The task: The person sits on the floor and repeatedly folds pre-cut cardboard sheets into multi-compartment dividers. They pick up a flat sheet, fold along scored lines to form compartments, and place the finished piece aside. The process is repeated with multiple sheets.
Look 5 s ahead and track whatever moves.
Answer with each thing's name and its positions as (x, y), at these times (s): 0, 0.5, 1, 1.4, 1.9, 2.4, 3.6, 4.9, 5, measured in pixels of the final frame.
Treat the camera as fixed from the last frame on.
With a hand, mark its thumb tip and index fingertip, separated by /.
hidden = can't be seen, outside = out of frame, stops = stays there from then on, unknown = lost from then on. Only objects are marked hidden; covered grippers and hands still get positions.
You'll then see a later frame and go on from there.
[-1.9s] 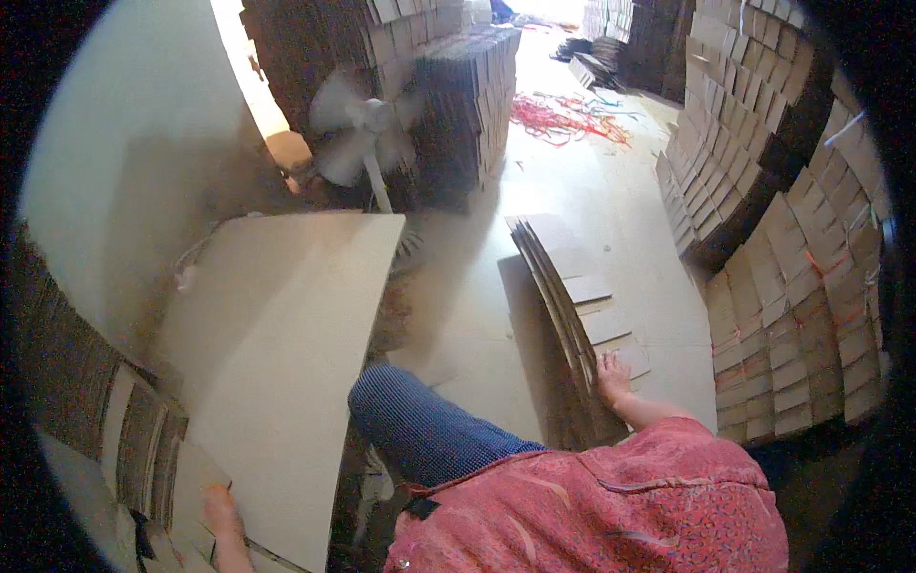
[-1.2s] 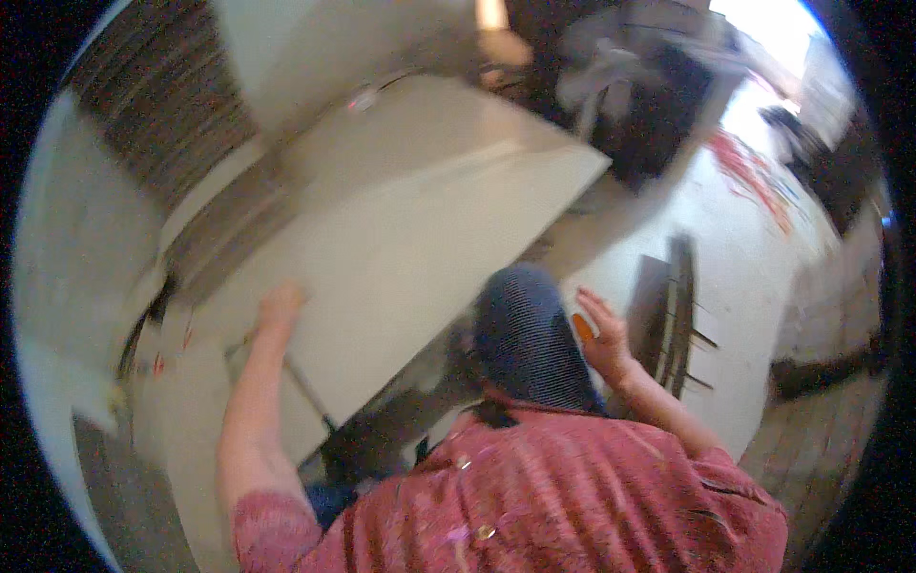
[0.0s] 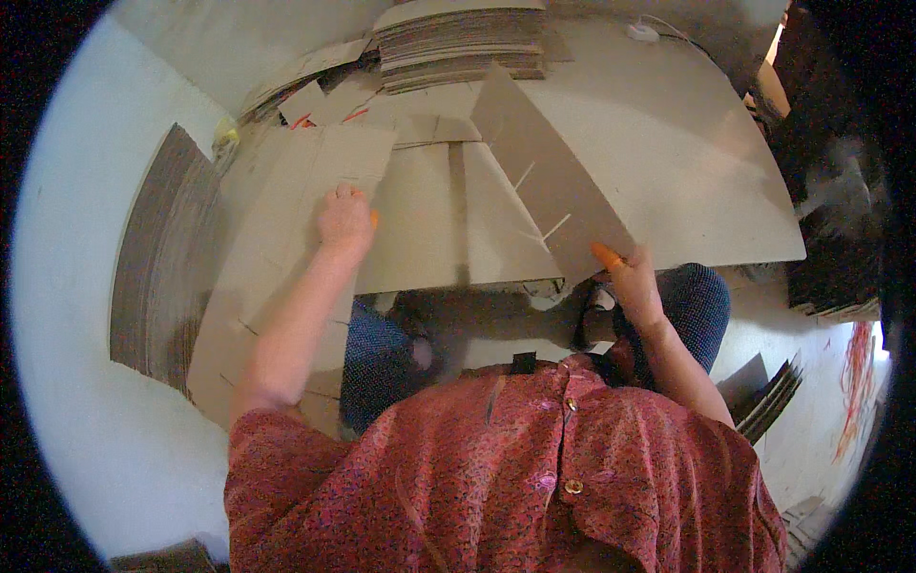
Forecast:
slotted cardboard divider: (551, 179) (502, 145) (531, 188) (532, 186) (517, 166) (560, 191) (545, 217) (582, 198) (586, 190)
long slotted cardboard strip: (293, 265) (376, 296) (500, 297) (505, 316) (499, 320) (547, 309) (555, 318) (559, 259) (563, 249)
long slotted cardboard strip: hidden hidden (374, 254) (374, 259) (412, 295) (473, 319) (513, 292) (561, 207) (574, 189)
long slotted cardboard strip: hidden hidden hidden hidden hidden (374, 250) (400, 277) (534, 183) (549, 170)
short slotted cardboard strip: hidden hidden hidden hidden hidden hidden hidden (446, 116) (452, 89)
left hand: (371, 210)/(351, 189) (427, 201)/(419, 205) (532, 198)/(513, 204) (434, 237)/(416, 229) (457, 176)/(446, 183) (522, 215)/(511, 211) (438, 175)/(433, 174) (484, 117)/(485, 111) (491, 98)/(496, 88)
right hand: (595, 248)/(590, 244) (586, 242)/(581, 240) (602, 256)/(606, 250) (569, 205)/(571, 177) (595, 219)/(592, 208) (624, 233)/(621, 225) (625, 244)/(609, 202) (674, 132)/(674, 104) (667, 122)/(675, 98)

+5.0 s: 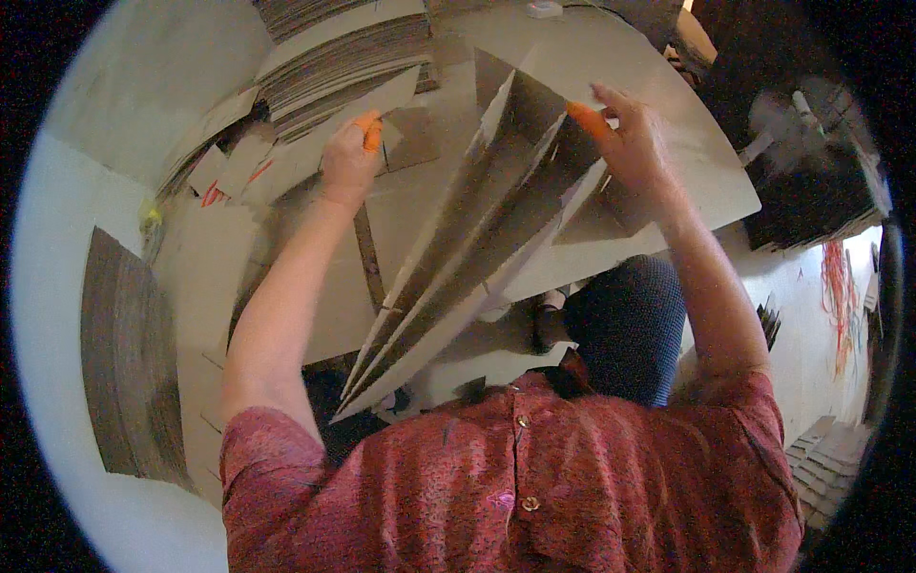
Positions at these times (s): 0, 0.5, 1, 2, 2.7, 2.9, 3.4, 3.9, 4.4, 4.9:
slotted cardboard divider: (501, 215) (470, 242) (443, 248) (451, 251) (451, 248) (455, 249) (461, 252) (536, 229) (544, 211) (548, 230)
long slotted cardboard strip: (487, 286) (481, 287) (454, 309) (447, 305) (446, 317) (450, 315) (451, 318) hidden hidden hidden
long slotted cardboard strip: (465, 255) (460, 271) (426, 277) (419, 283) (410, 287) (414, 288) (415, 287) hidden hidden hidden
long slotted cardboard strip: (437, 229) (431, 251) (386, 265) (386, 270) (382, 275) (387, 276) (395, 276) hidden hidden hidden
short slotted cardboard strip: (336, 132) (557, 108) (548, 141) (523, 152) (530, 174) (535, 178) (544, 179) (539, 200) (532, 182) (538, 191)
left hand: (380, 130)/(384, 117) (428, 223)/(420, 212) (372, 244)/(372, 231) (363, 244)/(360, 232) (364, 245)/(358, 236) (361, 243)/(358, 234) (363, 250)/(360, 238) (449, 241)/(437, 221) (531, 267)/(524, 252) (492, 209)/(468, 190)
right hand: (583, 114)/(590, 81) (687, 177)/(683, 152) (671, 220)/(667, 210) (650, 212)/(644, 201) (649, 239)/(640, 231) (653, 240)/(648, 229) (655, 252)/(650, 241) (639, 257)/(635, 247) (627, 262)/(627, 249) (631, 269)/(655, 212)

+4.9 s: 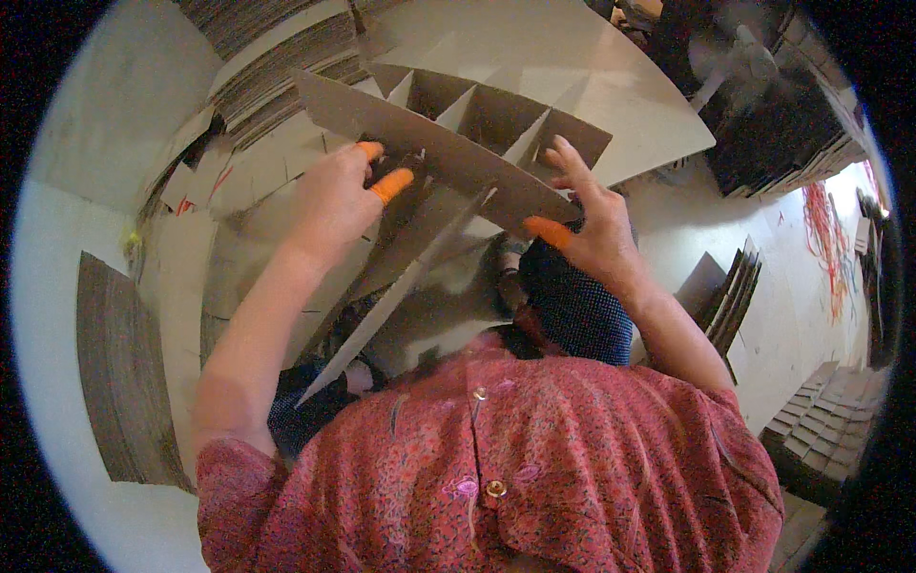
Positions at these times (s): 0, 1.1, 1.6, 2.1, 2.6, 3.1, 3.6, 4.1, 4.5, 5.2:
slotted cardboard divider: (444, 179) (425, 185) (413, 182) (433, 139) (384, 139) (384, 139) (384, 139) (431, 124) (444, 121) (420, 127)
short slotted cardboard strip: (437, 148) (432, 153) (440, 134) (473, 89) hidden hidden hidden hidden hidden hidden
short slotted cardboard strip: hidden (264, 168) (264, 168) (290, 151) (343, 95) (396, 84) (402, 99) (409, 120) (419, 119) (391, 114)
left hand: (400, 174)/(379, 161) (367, 152)/(349, 149) (344, 136)/(344, 146) (316, 167)/(309, 149) (323, 126)/(332, 101) (338, 69)/(310, 44) (336, 68)/(327, 57) (373, 113)/(356, 112) (434, 193)/(418, 182) (358, 143)/(364, 113)
right hand: (547, 206)/(555, 144) (554, 227)/(515, 172) (553, 188)/(516, 138) (563, 133)/(531, 93) (484, 54)/(448, 80) (552, 152)/(549, 137) (542, 172)/(540, 161) (529, 169)/(526, 165) (543, 179)/(540, 160) (554, 166)/(520, 122)

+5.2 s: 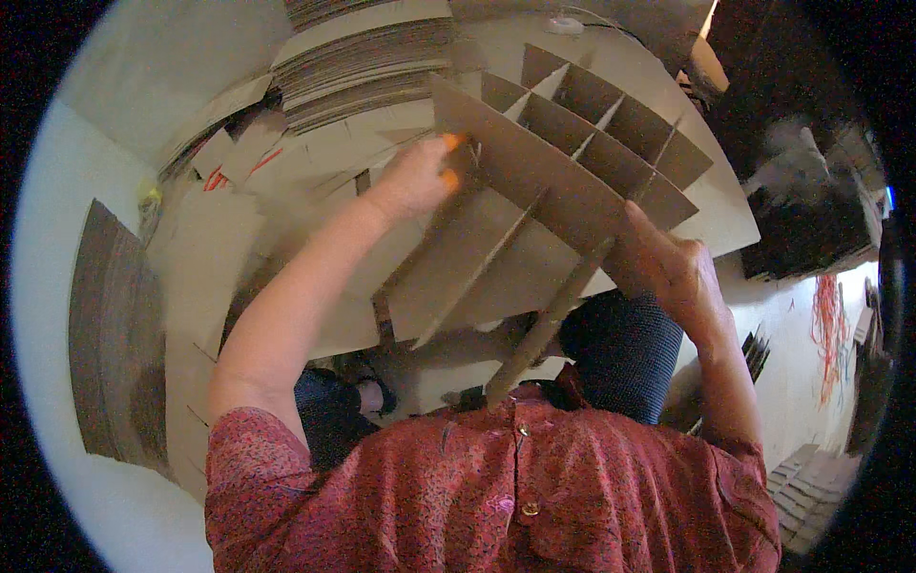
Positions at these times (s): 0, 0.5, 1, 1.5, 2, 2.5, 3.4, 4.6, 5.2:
slotted cardboard divider: (544, 186) (545, 185) (567, 172) (565, 168) (566, 162) (566, 162) (566, 162) (566, 162) (611, 240)
short slotted cardboard strip: (544, 175) (541, 173) (570, 162) (565, 159) hidden hidden hidden hidden hidden
short slotted cardboard strip: (351, 143) (351, 143) (365, 135) (366, 124) (429, 55) (560, 63) (573, 190) (524, 219) hidden
slotted cardboard divider piece: hidden hidden hidden hidden hidden (485, 146) (305, 245) (335, 260) (335, 260)
left hand: (451, 171)/(462, 140) (448, 174)/(452, 149) (378, 164)/(362, 137) (334, 151)/(339, 147) (348, 97)/(334, 86) (348, 105)/(273, 58) (259, 247)/(253, 226) (410, 173)/(404, 148) (547, 264)/(565, 238)
right hand: (652, 259)/(634, 208) (651, 257)/(630, 201) (656, 234)/(640, 193) (641, 228)/(630, 183) (637, 181)/(680, 111) (692, 152)/(682, 133) (680, 285)/(678, 275) (607, 306)/(610, 274) (549, 269)/(575, 231)

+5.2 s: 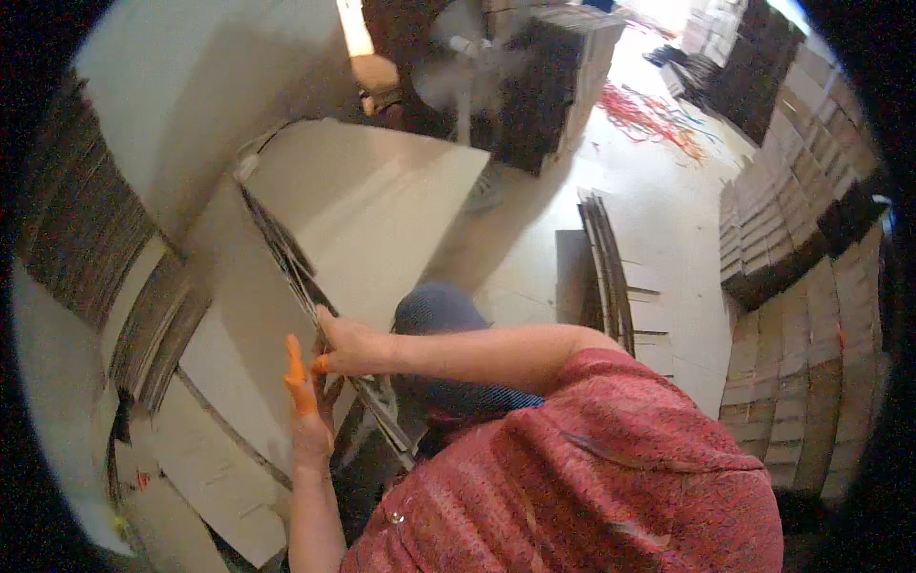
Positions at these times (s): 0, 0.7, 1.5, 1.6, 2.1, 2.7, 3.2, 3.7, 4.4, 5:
slotted cardboard divider: (322, 315) (646, 252) (566, 350) stops
slotted cardboard divider piece: (215, 473) (215, 473) (305, 431) (297, 437) (294, 387) (239, 395) (289, 409) (273, 418) (281, 421) (289, 409)
long slotted cardboard strip: hidden hidden outside outside outside (322, 541) (348, 537) (353, 527) (369, 481) (381, 484)
long slotted cardboard strip: hidden hidden hidden hidden hidden (222, 572) (222, 572) outside (326, 545) (342, 541)
left hand: (286, 375)/(305, 340) (243, 506)/(218, 500) (295, 467)/(252, 460) (288, 476)/(253, 464) (210, 567)/(209, 571) (283, 457)/(274, 455) (334, 436)/(324, 435) (219, 517)/(199, 517) (298, 458)/(296, 454) (211, 559)/(209, 562)
right hand: (317, 366)/(320, 322) (644, 314)/(649, 290) (398, 463)/(336, 457) (379, 452)/(326, 449) (381, 396)/(390, 396) (333, 412)/(315, 401) (376, 394)/(375, 389) (306, 408)/(288, 389) (336, 404)/(321, 400) (333, 406)/(299, 394)

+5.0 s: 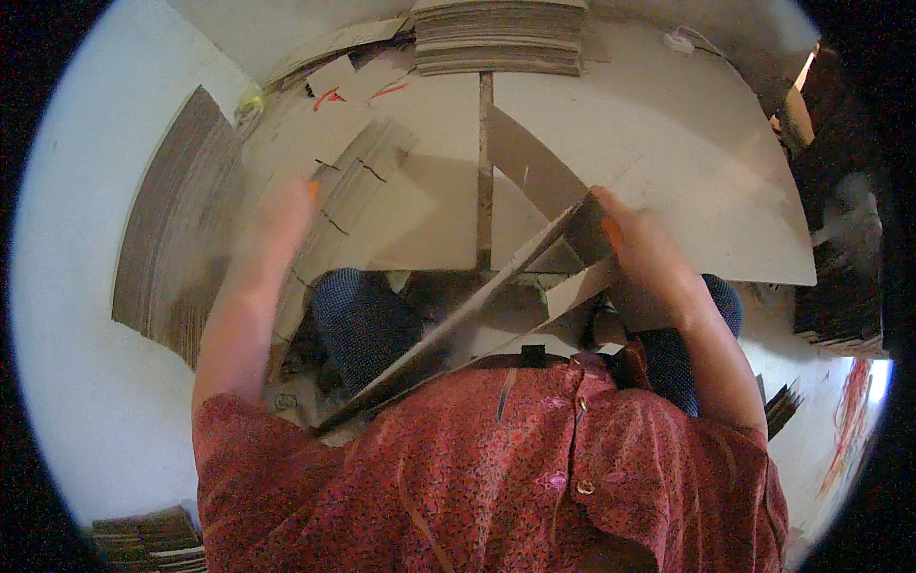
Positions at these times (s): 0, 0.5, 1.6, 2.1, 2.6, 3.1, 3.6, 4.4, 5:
slotted cardboard divider piece: (551, 186) (532, 172) (700, 119) stops
long slotted cardboard strip: (551, 312) (546, 308) (628, 282) stops
long slotted cardboard strip: (472, 304) (493, 282) (614, 201) stops
long slotted cardboard strip: (279, 215) (407, 275) (586, 189) stops
stack of slotted cardboard strips: (498, 36) (498, 36) (498, 26) (528, 51) (549, 69) (476, 94) (479, 62) (473, 54) (475, 54)
left hand: (312, 187)/(304, 187) (464, 167)/(453, 171) (420, 48)/(399, 60) (467, 99)/(469, 108) (479, 81)/(502, 91) (529, 155)/(515, 134) (461, 84)/(454, 86) (374, 40)/(391, 60) (373, 45)/(397, 63)
right hand: (606, 228)/(594, 189) (612, 237)/(592, 192) (563, 59)/(572, 54) (568, 43)/(584, 63) (595, 48)/(590, 78) (574, 38)/(586, 49) (551, 44)/(565, 60) (567, 23)/(556, 51) (567, 21)/(553, 53)

